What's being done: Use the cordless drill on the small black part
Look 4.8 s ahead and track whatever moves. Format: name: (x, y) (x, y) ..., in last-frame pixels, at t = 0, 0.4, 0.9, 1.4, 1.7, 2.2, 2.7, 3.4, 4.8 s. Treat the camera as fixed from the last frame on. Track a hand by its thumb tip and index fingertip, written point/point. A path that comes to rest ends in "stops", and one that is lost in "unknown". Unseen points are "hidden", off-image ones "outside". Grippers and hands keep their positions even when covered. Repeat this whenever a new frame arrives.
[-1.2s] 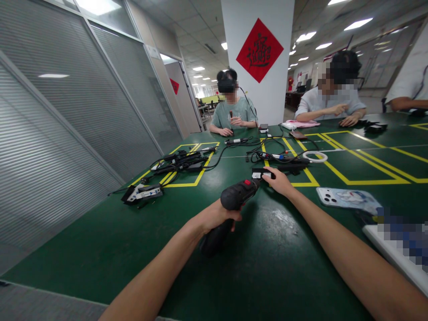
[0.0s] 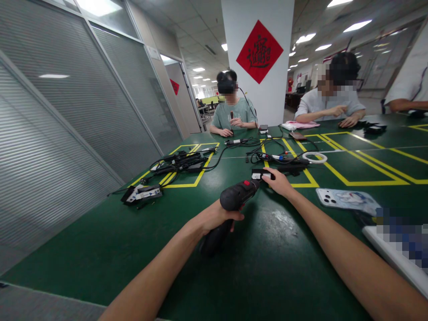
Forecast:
black cordless drill: (230, 208) (230, 207) (230, 207) (230, 208) (230, 208) (230, 208) (230, 208) (230, 208) (237, 220)
left hand: (246, 218)/(247, 206) (245, 219)/(246, 205) (244, 220)/(247, 203) (244, 220)/(246, 206) (244, 220)/(247, 205) (244, 220)/(247, 205) (243, 220)/(246, 207) (244, 219)/(247, 205) (249, 233)/(250, 223)

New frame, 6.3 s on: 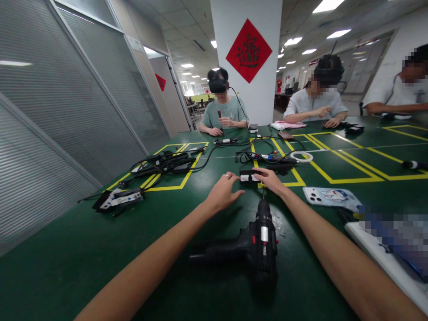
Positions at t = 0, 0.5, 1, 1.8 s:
left hand: (244, 193)/(243, 180) (249, 184)/(251, 174) stops
right hand: (255, 176)/(252, 169) (254, 176)/(251, 169) (253, 177)/(251, 170) (244, 162)/(239, 171)

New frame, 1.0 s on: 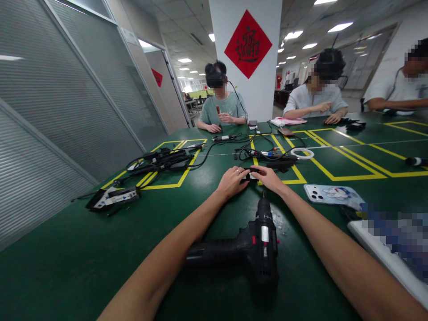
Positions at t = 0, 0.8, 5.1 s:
black and white plastic part: (249, 175) (242, 175) (91, 249)
right hand: (253, 174)/(251, 167) (243, 159)/(238, 168) (252, 176)/(246, 167)

